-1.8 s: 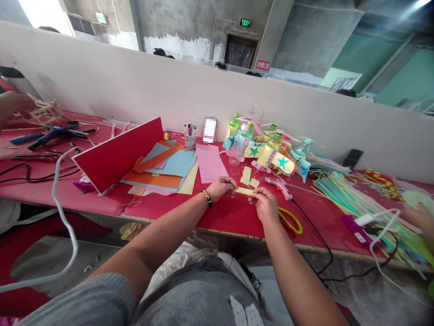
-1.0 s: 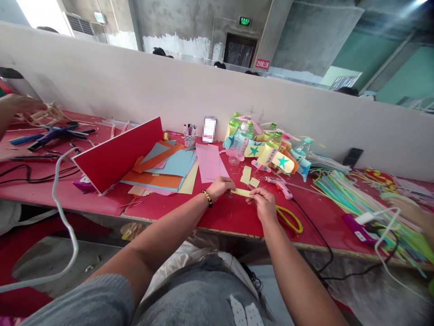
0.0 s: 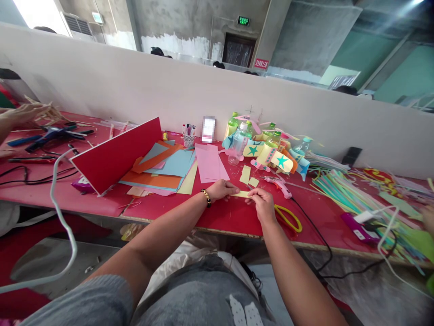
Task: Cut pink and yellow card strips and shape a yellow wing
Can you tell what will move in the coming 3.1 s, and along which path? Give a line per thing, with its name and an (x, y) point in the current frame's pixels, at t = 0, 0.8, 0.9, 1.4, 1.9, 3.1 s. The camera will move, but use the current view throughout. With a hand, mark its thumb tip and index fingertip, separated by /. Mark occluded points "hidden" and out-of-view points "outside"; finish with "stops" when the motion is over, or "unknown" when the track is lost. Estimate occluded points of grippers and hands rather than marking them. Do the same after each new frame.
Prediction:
yellow card strip: (241, 194) (241, 194) (241, 193) (241, 190) (240, 190) (233, 199)
right hand: (251, 195)/(249, 195) (250, 195)/(248, 195) (250, 195)/(248, 191) (251, 187)/(247, 193) (248, 189)/(246, 196) (243, 194)/(242, 202)

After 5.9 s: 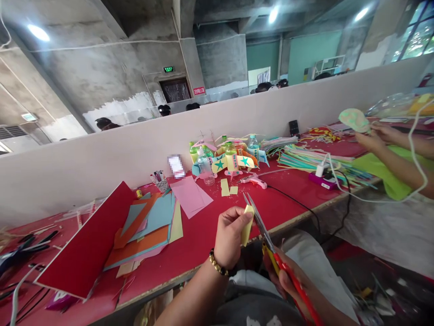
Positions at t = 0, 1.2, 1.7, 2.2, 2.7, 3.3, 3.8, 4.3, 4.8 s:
yellow card strip: (247, 225) (242, 233) (241, 234) (241, 236) stops
left hand: (252, 212)/(249, 221) (251, 221)/(247, 227) (252, 223)/(247, 228) (253, 224)/(248, 230) (254, 226)/(250, 232) stops

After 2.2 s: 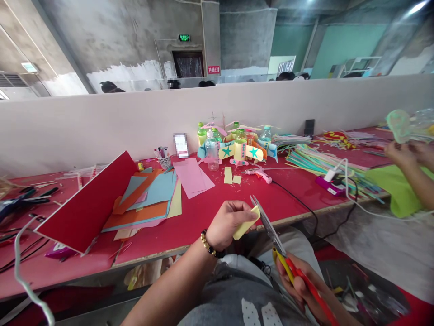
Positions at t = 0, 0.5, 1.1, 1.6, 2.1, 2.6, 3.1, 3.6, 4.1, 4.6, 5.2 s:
left hand: (261, 214)/(254, 219) (261, 216)/(255, 221) (261, 216)/(253, 222) (261, 217)/(254, 222) (260, 218)/(254, 223) (258, 218)/(253, 223) (257, 216)/(251, 221) (257, 216)/(251, 219) (256, 216)/(250, 221) stops
right hand: (297, 273)/(285, 278) (296, 281)/(284, 274) (290, 278)/(284, 274) (289, 272)/(284, 274) (291, 272)/(285, 274) (297, 274)/(286, 272) (291, 274)/(285, 271) (293, 275)/(286, 272) (286, 273)/(289, 275) (285, 269)/(289, 268) (284, 275)/(288, 273)

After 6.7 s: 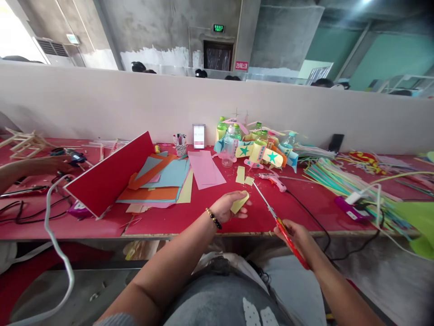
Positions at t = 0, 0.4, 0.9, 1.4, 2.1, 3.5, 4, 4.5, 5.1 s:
yellow card strip: (239, 203) (246, 210) (250, 217) (249, 218) (248, 218) (235, 185) (235, 186) (241, 184) (241, 185)
scissors with red and yellow handles: (279, 224) (286, 239) (286, 245) (287, 247) (289, 249) (270, 204) (273, 206) stops
left hand: (246, 192)/(248, 196) (256, 202)/(255, 210) (262, 209)/(261, 217) (261, 212)/(261, 219) (260, 214)/(261, 219) (242, 177)/(241, 180) (238, 178)/(237, 182) stops
right hand: (273, 229)/(284, 235) (296, 251)/(286, 255) (300, 262)/(286, 264) (298, 261)/(289, 269) (302, 265)/(292, 273) (272, 206)/(274, 200) (238, 189)/(239, 193) (246, 186)/(247, 188) (247, 186)/(248, 188)

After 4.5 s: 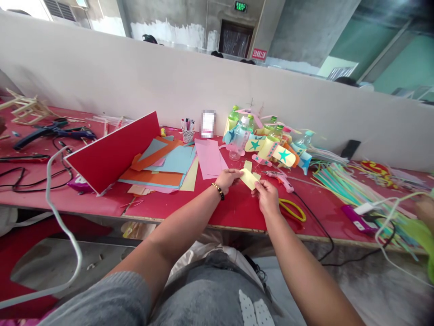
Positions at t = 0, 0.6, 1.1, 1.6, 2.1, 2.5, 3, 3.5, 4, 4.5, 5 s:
left hand: (245, 172)/(242, 176) (248, 174)/(244, 176) (243, 177)/(241, 175) (243, 178)/(243, 176) (241, 179)/(242, 175) (240, 179)/(243, 173) (247, 176)/(243, 178) (246, 175)/(241, 177) (252, 180)/(245, 180) (250, 179)/(243, 178) (248, 176)/(240, 177)
right hand: (255, 182)/(255, 184) (255, 182)/(256, 184) (256, 184)/(258, 180) (259, 185)/(259, 184) (258, 186)/(258, 184) (257, 187)/(258, 181) (259, 180)/(260, 182) (257, 181)/(258, 183) (257, 181)/(257, 183) (255, 181)/(256, 183) (248, 187)/(249, 191)

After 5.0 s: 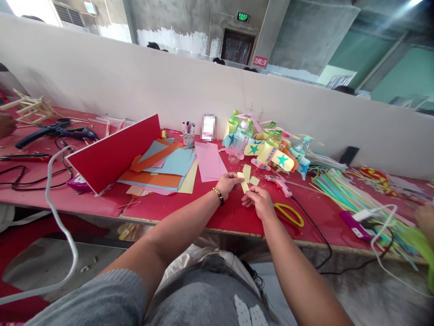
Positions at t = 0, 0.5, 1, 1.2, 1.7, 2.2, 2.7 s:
left hand: (246, 179)/(238, 180) (244, 177)/(235, 179) (245, 176)/(235, 175) (246, 176)/(239, 177) (248, 187)/(247, 172) (247, 186)/(247, 175) (248, 190)/(250, 174)

